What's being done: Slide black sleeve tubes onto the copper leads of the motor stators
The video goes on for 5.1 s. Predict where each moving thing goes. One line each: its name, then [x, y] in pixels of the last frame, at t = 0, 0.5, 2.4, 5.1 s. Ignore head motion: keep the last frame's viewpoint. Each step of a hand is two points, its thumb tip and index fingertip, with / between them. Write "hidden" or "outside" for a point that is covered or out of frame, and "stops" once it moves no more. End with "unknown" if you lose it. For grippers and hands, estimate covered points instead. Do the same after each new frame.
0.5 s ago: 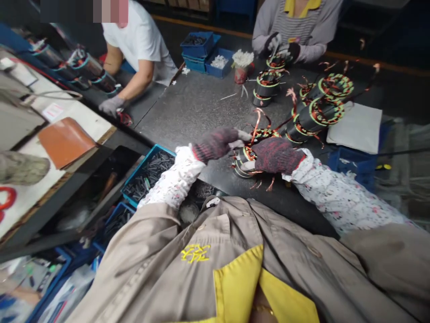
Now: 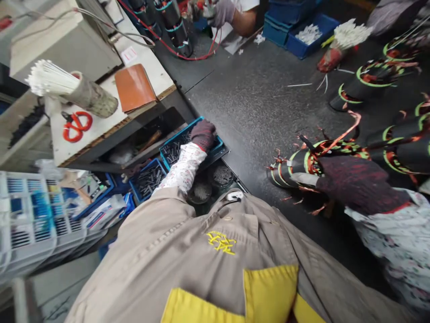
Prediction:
black sleeve tube: hidden [221, 134] [278, 157] [278, 157]
black sleeve tube: hidden hidden [256, 156] [264, 164]
left hand: [215, 135]/[215, 132] [226, 135]/[225, 129] [259, 153]/[258, 149] [265, 161]/[263, 153]

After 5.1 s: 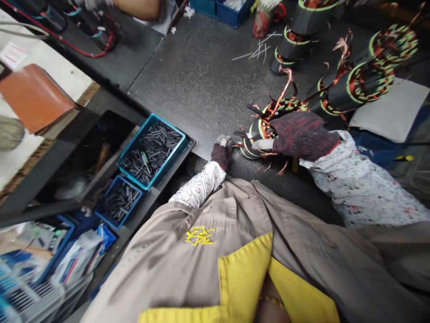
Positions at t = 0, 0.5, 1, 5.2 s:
black motor stator with copper leads: [285, 120] [285, 120] [283, 121] [266, 134]
right hand: [254, 143]/[272, 133] [254, 146]/[269, 132] [253, 147]/[270, 135] [281, 120]/[280, 121]

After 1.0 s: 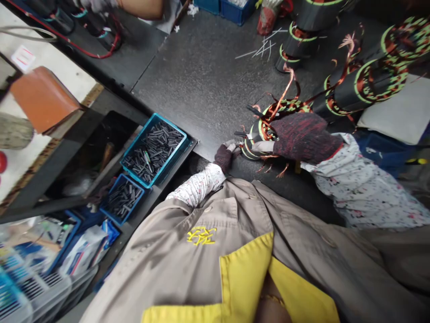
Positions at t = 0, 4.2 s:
black motor stator with copper leads: [286, 121] [268, 134]
left hand: [237, 144]/[235, 143] [245, 140]/[235, 105]
right hand: [254, 148]/[272, 135] [284, 120]/[283, 121]

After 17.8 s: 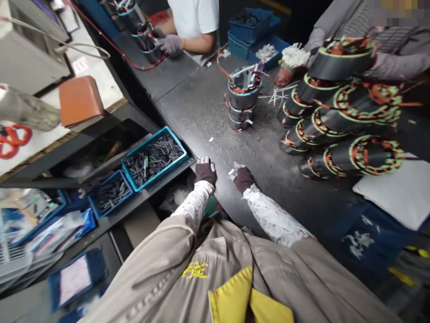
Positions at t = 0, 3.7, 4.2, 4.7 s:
left hand: [211, 165]/[206, 158] [362, 234]/[363, 230] [359, 227]/[360, 227] [362, 247]/[375, 230]
right hand: [232, 177]/[234, 167] [359, 243]/[358, 223] [399, 260]/[393, 239] [411, 273]/[393, 252]

